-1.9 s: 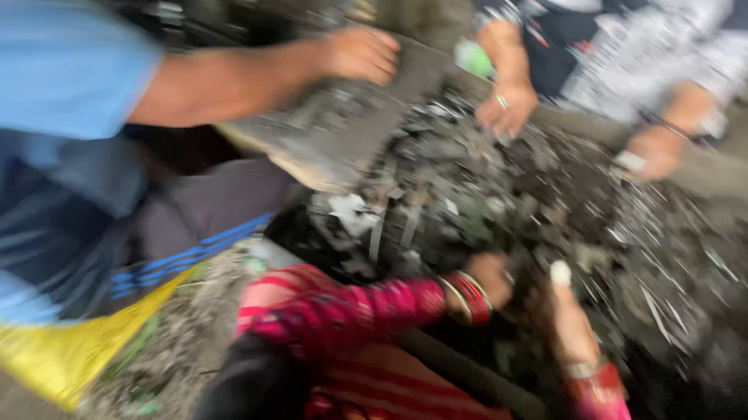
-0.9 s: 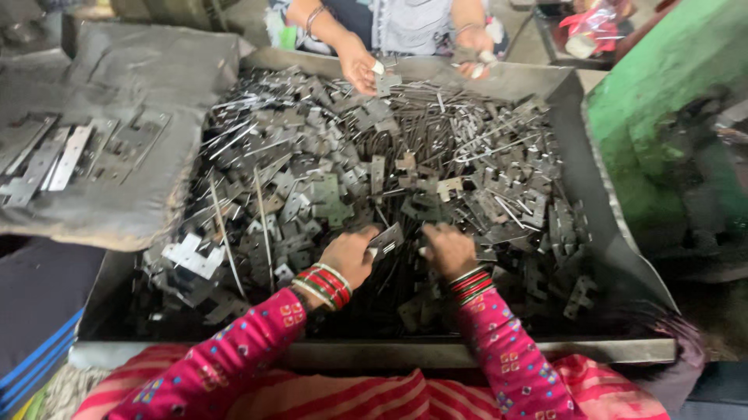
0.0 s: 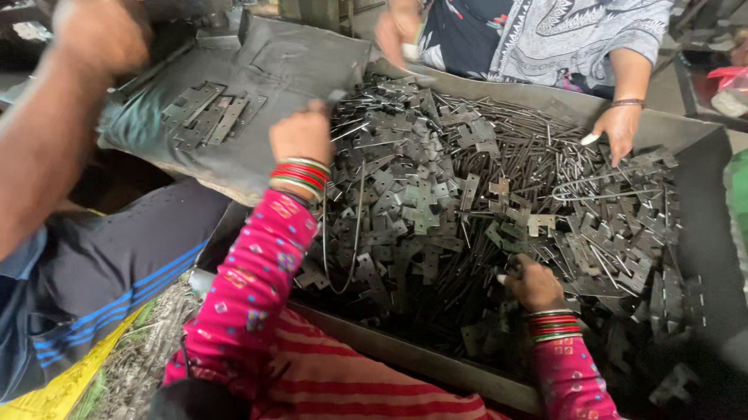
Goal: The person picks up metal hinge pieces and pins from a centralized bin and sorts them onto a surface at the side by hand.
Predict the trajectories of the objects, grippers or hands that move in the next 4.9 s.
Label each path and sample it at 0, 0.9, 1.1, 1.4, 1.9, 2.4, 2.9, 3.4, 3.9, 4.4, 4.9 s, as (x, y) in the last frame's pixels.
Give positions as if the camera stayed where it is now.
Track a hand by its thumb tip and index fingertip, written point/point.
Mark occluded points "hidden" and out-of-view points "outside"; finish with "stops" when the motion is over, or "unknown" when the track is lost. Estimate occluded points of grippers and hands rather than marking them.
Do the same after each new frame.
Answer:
steel hinge piece: hidden hidden hidden hidden hidden (448, 247) (461, 224) (469, 254) (335, 100) (252, 132) (252, 132)
notched steel hinge leaf: hidden (511, 290) (506, 291) (510, 291) (525, 266) (465, 285) (547, 272) hidden hidden hidden hidden
steel hinge piece: hidden hidden hidden hidden hidden hidden hidden hidden hidden (524, 238) (487, 284)
left hand: (316, 123)/(314, 117) (419, 288)/(418, 283) (417, 286)/(413, 281) (418, 280)/(418, 272) (417, 293)/(417, 289) (448, 242)/(449, 228) (459, 219)/(464, 217) (459, 263)/(461, 249) (316, 132)/(313, 120) (358, 166)/(356, 165) (400, 296)/(396, 293)
right hand: (501, 279)/(515, 261) (522, 282)/(539, 282) (505, 286)/(533, 285) (509, 281)/(542, 281) (538, 262)/(540, 256) (467, 294)/(459, 280) (552, 248)/(546, 240) (522, 252)/(489, 250) (508, 290)/(520, 280) (529, 253)/(530, 240) (471, 294)/(472, 283)

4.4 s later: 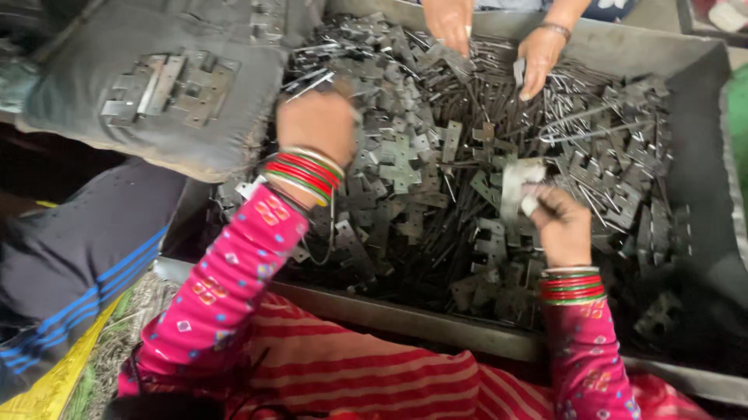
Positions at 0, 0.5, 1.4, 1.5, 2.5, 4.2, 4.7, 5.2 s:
steel hinge piece: (520, 188) (483, 239) (467, 230) (467, 228) (223, 68) (223, 85) hidden hidden
steel hinge piece: hidden hidden hidden hidden hidden (456, 199) (462, 202) (454, 156)
notched steel hinge leaf: hidden hidden hidden hidden hidden (568, 207) (557, 205) (547, 204)
left hand: (337, 121)/(335, 120) (394, 256)/(390, 253) (467, 241)/(449, 219) (462, 245)/(459, 221) (238, 66)/(222, 59) (447, 203)/(446, 187) (463, 200)/(462, 191) (447, 162)/(458, 152)
right hand: (526, 203)/(526, 190) (466, 250)/(467, 238) (489, 216)/(465, 218) (497, 206)/(457, 218) (504, 234)/(517, 216) (576, 193)/(556, 191) (458, 251)/(446, 231) (516, 200)/(520, 189)

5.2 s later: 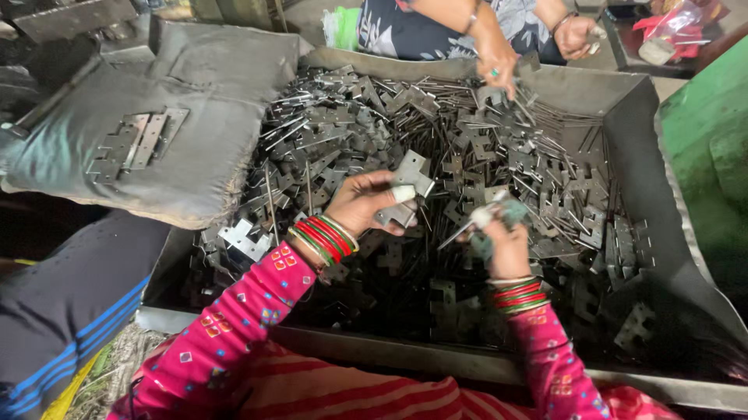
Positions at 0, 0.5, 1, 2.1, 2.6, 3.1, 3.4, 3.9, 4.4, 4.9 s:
steel hinge piece: (406, 188) (426, 228) (216, 105) (204, 138) (204, 138) (204, 138) hidden hidden hidden hidden
steel hinge piece: hidden hidden hidden (399, 269) (409, 216) (431, 252) (374, 172) (281, 159) (185, 146) hidden
steel hinge leaf with pin: hidden hidden hidden (431, 245) (545, 205) hidden hidden hidden hidden hidden
left hand: (401, 193)/(411, 183) (411, 243)/(409, 227) (213, 118)/(206, 116) (390, 257)/(389, 256) (391, 210)/(393, 193) (428, 267)/(420, 246) (366, 209)/(361, 193) (188, 125)/(179, 121) (383, 231)/(387, 213) (377, 195)/(375, 192)
right hand: (472, 222)/(475, 212) (450, 241)/(436, 228) (484, 264)/(489, 250) (422, 254)/(442, 250) (525, 206)/(520, 206) (454, 234)/(420, 247) (424, 298)/(442, 287) (424, 294)/(432, 282) (430, 300)/(454, 289) (473, 260)/(465, 248)

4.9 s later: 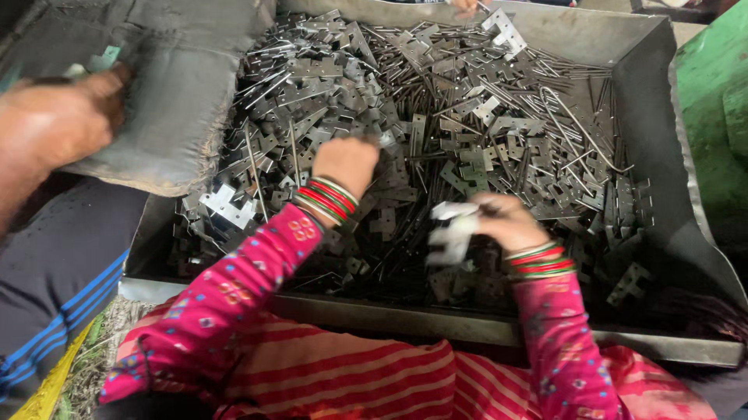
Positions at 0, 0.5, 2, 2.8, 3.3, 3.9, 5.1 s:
steel hinge piece: (451, 233) (411, 232) (183, 79) (173, 114) (173, 114) hidden hidden
notched steel hinge leaf: hidden hidden hidden (612, 164) (453, 231) hidden hidden
steel hinge piece: hidden hidden hidden hidden (402, 198) (437, 230) (187, 107)
left hand: (367, 157)/(366, 154) (311, 113)/(309, 100) (199, 98)/(179, 79) (395, 234)/(393, 213) (394, 207)/(385, 193) (442, 243)/(423, 209) (381, 242)/(379, 242)
right hand: (468, 224)/(459, 211) (425, 242)/(412, 228) (451, 277)/(454, 260) (608, 193)/(627, 177) (467, 239)/(464, 229) (444, 210)/(424, 218) (605, 205)/(605, 181)

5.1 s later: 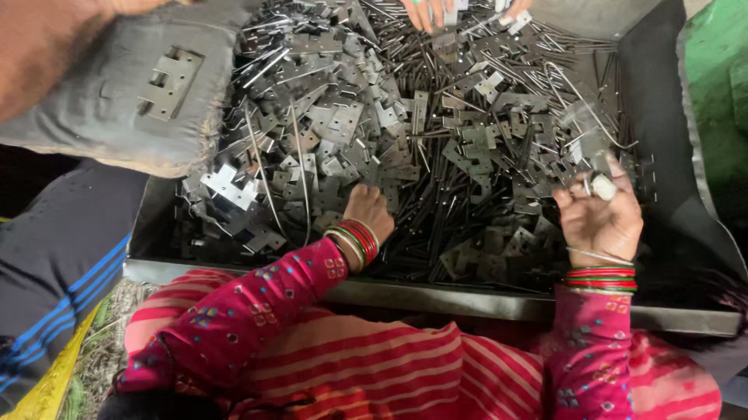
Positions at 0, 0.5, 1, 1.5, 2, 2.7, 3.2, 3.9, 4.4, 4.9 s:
steel hinge leaf with pin: (584, 138) (462, 194) (559, 165) hidden hidden hidden hidden hidden hidden hidden
steel hinge piece: hidden hidden (399, 133) (421, 190) (139, 65) (120, 80) stops
shiny steel hinge piece: hidden hidden hidden hidden hidden hidden (401, 157) (387, 112) (422, 181) (72, 40)
steel hinge leaf with pin: hidden hidden hidden hidden hidden (504, 209) (528, 202) (543, 152) hidden hidden
left hand: (378, 226)/(376, 226) (376, 177)/(373, 171) (354, 99)/(399, 125) (415, 189)/(416, 178) (119, 68)/(114, 57) (355, 167)/(353, 163) (385, 141)/(378, 118) (373, 123)/(377, 101) (419, 185)/(413, 179) (63, 57)/(60, 56)
right hand: (609, 186)/(609, 162) (454, 197)/(457, 184) (528, 166)/(528, 163) (449, 206)/(433, 203) (477, 244)/(517, 233) (495, 223)/(522, 208) (539, 167)/(517, 163) (541, 146)/(538, 143) (454, 185)/(422, 188) (459, 230)/(475, 214)

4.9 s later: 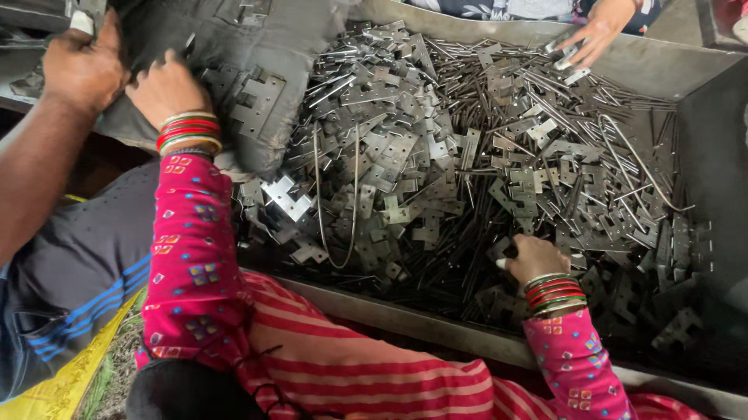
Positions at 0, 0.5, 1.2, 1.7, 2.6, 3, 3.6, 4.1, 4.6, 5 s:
shiny steel hinge piece: (187, 52) (193, 87) (193, 87) (193, 87) (193, 87) (193, 87) (193, 87) hidden hidden hidden
steel hinge piece: hidden (510, 243) (567, 209) (539, 208) (470, 230) (473, 232) (460, 260) (467, 225) (167, 92) (179, 84)
left hand: (175, 65)/(172, 64) (396, 132)/(389, 130) (412, 215)/(422, 190) (417, 230)/(420, 221) (466, 230)/(447, 205) (469, 240)/(459, 222) (450, 266)/(457, 262) (452, 233)/(456, 217) (202, 55)/(202, 52) (258, 36)/(249, 9)
right hand: (499, 263)/(518, 249) (511, 248)/(522, 237) (540, 208)/(544, 204) (525, 213)/(526, 202) (488, 213)/(457, 220) (491, 216)/(456, 225) (526, 257)/(547, 244) (538, 259)/(548, 235) (565, 230)/(572, 216) (572, 226)/(574, 214)

